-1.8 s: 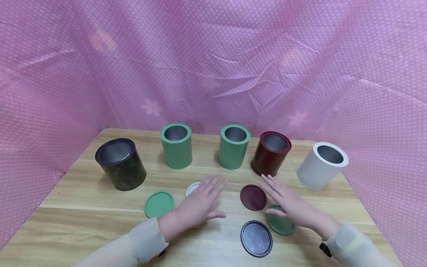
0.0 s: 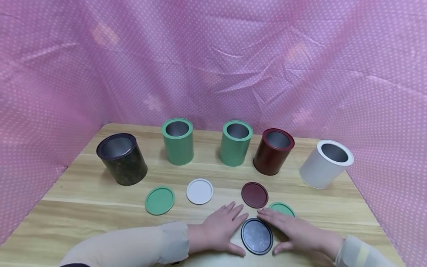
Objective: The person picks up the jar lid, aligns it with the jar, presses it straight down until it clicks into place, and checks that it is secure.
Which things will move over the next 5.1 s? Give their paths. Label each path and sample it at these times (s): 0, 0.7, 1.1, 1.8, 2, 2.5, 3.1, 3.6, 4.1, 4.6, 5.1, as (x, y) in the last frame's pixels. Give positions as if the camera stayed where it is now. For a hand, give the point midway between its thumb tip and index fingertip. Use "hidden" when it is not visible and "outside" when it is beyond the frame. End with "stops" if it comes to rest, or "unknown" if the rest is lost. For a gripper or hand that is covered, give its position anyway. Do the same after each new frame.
black round jar lid: (257, 236) (257, 236) (259, 239) (258, 233) (256, 231) (243, 210) (215, 192) (189, 173) (164, 158) (138, 147) (120, 144)
left hand: (244, 233) (243, 232) (247, 236) (246, 230) (244, 228) (232, 208) (203, 189) (176, 174) (151, 161) (125, 149) (105, 146)
right hand: (262, 233) (258, 232) (262, 236) (261, 231) (259, 228) (245, 209) (220, 188) (199, 169) (171, 157) (143, 146) (126, 141)

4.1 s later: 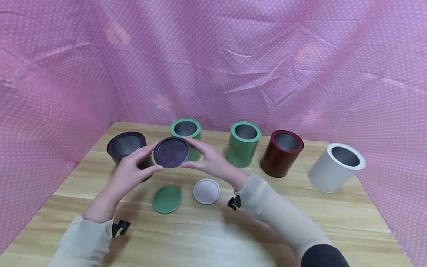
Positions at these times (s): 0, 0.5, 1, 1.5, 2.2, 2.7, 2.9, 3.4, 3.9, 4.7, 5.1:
black round jar lid: (171, 152) (148, 140) (130, 137) (124, 140) stops
left hand: (159, 155) (135, 142) (116, 138) (108, 141) (109, 141) (113, 140) (114, 140) (113, 141) (112, 144) (114, 142) (114, 141)
right hand: (178, 151) (152, 140) (137, 134) (131, 137) stops

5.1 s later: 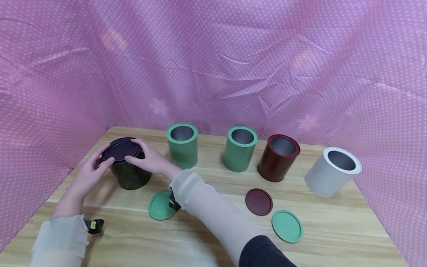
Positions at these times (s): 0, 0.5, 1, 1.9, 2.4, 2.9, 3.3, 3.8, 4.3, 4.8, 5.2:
right hand: (126, 147) (125, 148) (124, 152) (125, 152) (125, 151) (125, 151) (125, 152) (124, 152) (126, 153) (132, 149) (140, 152)

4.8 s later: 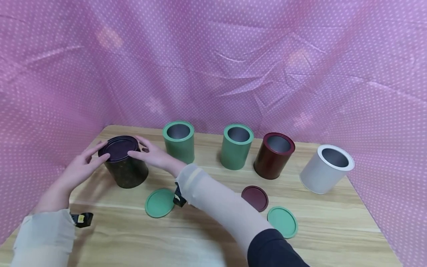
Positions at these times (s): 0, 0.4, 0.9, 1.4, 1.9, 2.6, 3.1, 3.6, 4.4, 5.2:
left hand: (106, 148) (111, 147) (124, 152) (140, 162) (154, 176) (150, 207) (150, 207) (150, 206) (153, 207) (154, 207)
right hand: (129, 143) (137, 146) (153, 155) (160, 170) (164, 178) (165, 198) (161, 202) (162, 198) (166, 200) (167, 201)

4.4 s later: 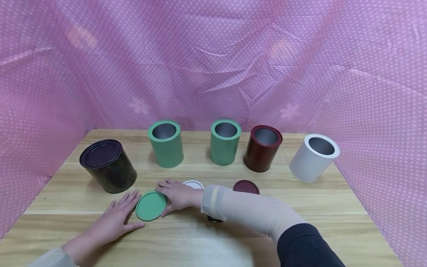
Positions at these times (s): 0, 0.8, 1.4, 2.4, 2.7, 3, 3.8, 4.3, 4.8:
green round jar lid: (151, 205) (152, 205) (151, 202) (160, 184) (163, 176) (166, 171) (170, 158) (170, 151) (165, 143)
left hand: (142, 209) (142, 209) (142, 204) (151, 185) (153, 179) (155, 174) (161, 160) (160, 152) (156, 145)
right hand: (155, 201) (155, 202) (154, 198) (164, 179) (167, 172) (170, 167) (176, 154) (175, 148) (172, 141)

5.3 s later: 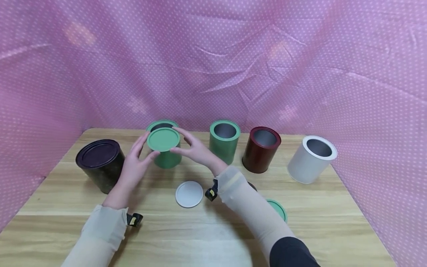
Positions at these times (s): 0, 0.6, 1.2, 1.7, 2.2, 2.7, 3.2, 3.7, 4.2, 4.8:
green round jar lid: (163, 139) (163, 134) (161, 125) (161, 123) (162, 128) (162, 129) (162, 127) (162, 128) stops
left hand: (153, 140) (151, 134) (149, 125) (151, 124) (151, 129) (151, 129) (152, 127) (151, 128) (152, 131) unknown
right hand: (170, 138) (168, 132) (165, 124) (167, 122) (167, 127) (166, 127) (166, 126) (166, 126) stops

